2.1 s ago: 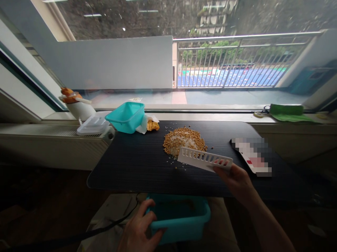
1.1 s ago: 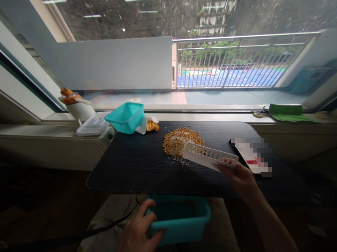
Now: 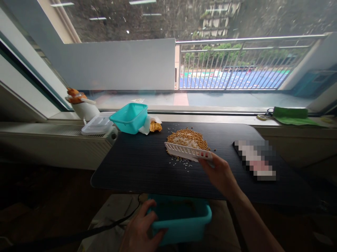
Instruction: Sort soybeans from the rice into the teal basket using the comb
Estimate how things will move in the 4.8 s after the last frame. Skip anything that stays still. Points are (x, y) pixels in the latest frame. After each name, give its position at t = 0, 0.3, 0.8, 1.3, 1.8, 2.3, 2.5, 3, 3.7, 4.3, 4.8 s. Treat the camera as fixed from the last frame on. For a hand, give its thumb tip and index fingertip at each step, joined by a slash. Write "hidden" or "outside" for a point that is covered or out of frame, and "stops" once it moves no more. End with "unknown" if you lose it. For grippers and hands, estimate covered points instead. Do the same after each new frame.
white slotted plastic comb: (189, 153) (177, 146) (184, 153) (167, 148) (163, 163) (194, 160) (189, 155) (186, 158) (187, 151) (187, 154) (191, 188)
teal plastic basket: (180, 219) (176, 218) (175, 218) (162, 213) (161, 213) (163, 214) (166, 215) (170, 216) stops
left hand: (158, 224)/(156, 228) (155, 225)/(153, 229) (155, 224)/(152, 228) (142, 219)/(142, 224) (142, 219)/(140, 223) (144, 218)/(142, 223) (147, 220)/(145, 225) (149, 222)/(148, 226) (153, 222)/(151, 226) stops
right hand: (200, 159)/(197, 158) (189, 151)/(185, 150) (197, 157)/(193, 158) (178, 151)/(176, 152) (176, 166)/(175, 168) (203, 169)/(200, 167) (199, 162)/(196, 161) (197, 164)/(194, 164) (197, 156)/(195, 157) (197, 160)/(195, 160) (204, 190)/(199, 188)

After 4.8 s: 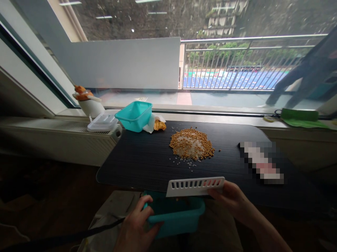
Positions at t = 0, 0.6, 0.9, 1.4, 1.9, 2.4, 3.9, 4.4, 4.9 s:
white slotted plastic comb: (195, 187) (223, 159) (226, 162) (219, 182) (227, 158) (225, 163) (221, 161) (219, 170) (215, 158)
teal plastic basket: (174, 214) (190, 219) (191, 220) stops
left hand: (156, 218)/(153, 223) (166, 226)/(166, 227) stops
right hand: (208, 190)/(203, 188) (231, 168)/(230, 166) (234, 172)/(232, 168) (235, 189)/(228, 185) (235, 167)/(234, 163) (237, 171)/(234, 167) (232, 169)/(228, 166) (231, 178)/(227, 174) (224, 166)/(221, 164)

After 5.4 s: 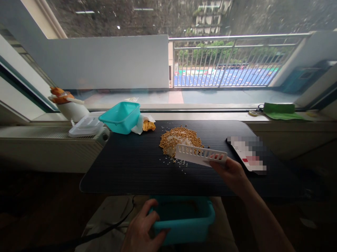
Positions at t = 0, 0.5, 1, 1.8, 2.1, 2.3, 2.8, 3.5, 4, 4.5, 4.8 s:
white slotted plastic comb: (201, 155) (197, 166) (200, 159) (201, 161) (199, 168) (197, 178) (206, 158) (202, 159) (201, 180) (187, 158) (186, 161)
teal plastic basket: (182, 219) (180, 219) (180, 219) (175, 218) (175, 219) (175, 219) (176, 218) (177, 219) (176, 219) (175, 219) (170, 217)
left hand: (157, 226)/(158, 227) (157, 226)/(157, 229) (156, 226)/(157, 229) (155, 223)/(154, 227) (153, 223)/(153, 227) (154, 224)/(152, 229) (154, 224)/(153, 228) (155, 225)/(154, 227) (157, 224)/(154, 228) (153, 225)/(152, 229) (151, 222)/(148, 228)
right hand: (209, 162)/(208, 161) (208, 171)/(204, 169) (209, 166)/(206, 164) (209, 167)/(207, 165) (210, 174)/(207, 171) (209, 183)/(204, 179) (215, 167)/(213, 163) (211, 167)/(209, 164) (214, 184)/(209, 180) (198, 164)/(195, 163) (197, 166)/(193, 166)

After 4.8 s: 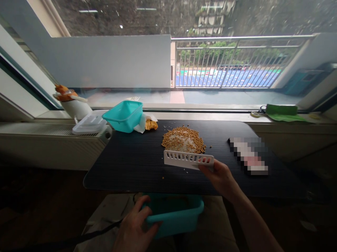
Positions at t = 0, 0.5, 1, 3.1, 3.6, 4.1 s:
white slotted plastic comb: (189, 160) (202, 159) (203, 160) (239, 145) (254, 185) (245, 176)
teal plastic basket: (172, 215) (174, 215) (176, 215) hidden (216, 220) (217, 222)
right hand: (199, 165)/(196, 165) (211, 167)/(208, 165) (212, 168)/(209, 164) (247, 155)/(246, 151) (270, 194)/(263, 189) (262, 187)/(255, 181)

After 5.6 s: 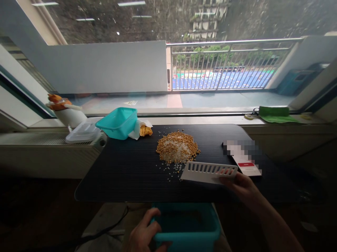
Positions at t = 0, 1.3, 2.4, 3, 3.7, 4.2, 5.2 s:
white slotted plastic comb: (209, 173) (203, 174) (219, 166) (208, 180) (223, 160) (217, 171) (216, 160)
teal plastic basket: (185, 228) (184, 227) (187, 225) (187, 226) (188, 226) (188, 227) (178, 226)
left hand: (165, 234)/(159, 239) (161, 232)/(157, 236) (165, 231)/(161, 235) (168, 231)/(161, 235) (168, 231)/(162, 235) (165, 230)/(162, 234) (153, 230)/(154, 232)
right hand: (221, 177)/(217, 173) (214, 178)/(211, 176) (230, 174)/(227, 169) (220, 184)/(215, 181) (232, 168)/(230, 164) (227, 177)/(225, 173) (224, 168)/(223, 164)

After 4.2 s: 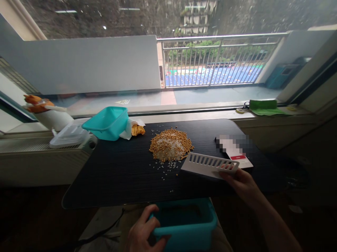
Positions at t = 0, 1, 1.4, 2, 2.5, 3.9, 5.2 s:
white slotted plastic comb: (210, 166) (209, 156) (210, 157) (210, 162) (209, 166) (213, 154) (215, 169)
teal plastic basket: (183, 223) (174, 223) (176, 223) (178, 223) (178, 224) (179, 223) (189, 225)
left hand: (160, 229)/(158, 234) (149, 231)/(150, 232) (152, 231)/(152, 233) (154, 231)/(153, 233) (154, 232)/(154, 235) (155, 231)/(155, 234) (163, 235)/(162, 238)
right hand: (220, 171)/(218, 167) (217, 163)/(216, 159) (218, 165)/(216, 161) (218, 165)/(217, 161) (219, 170)/(216, 167) (218, 158)/(217, 156) (225, 173)/(222, 169)

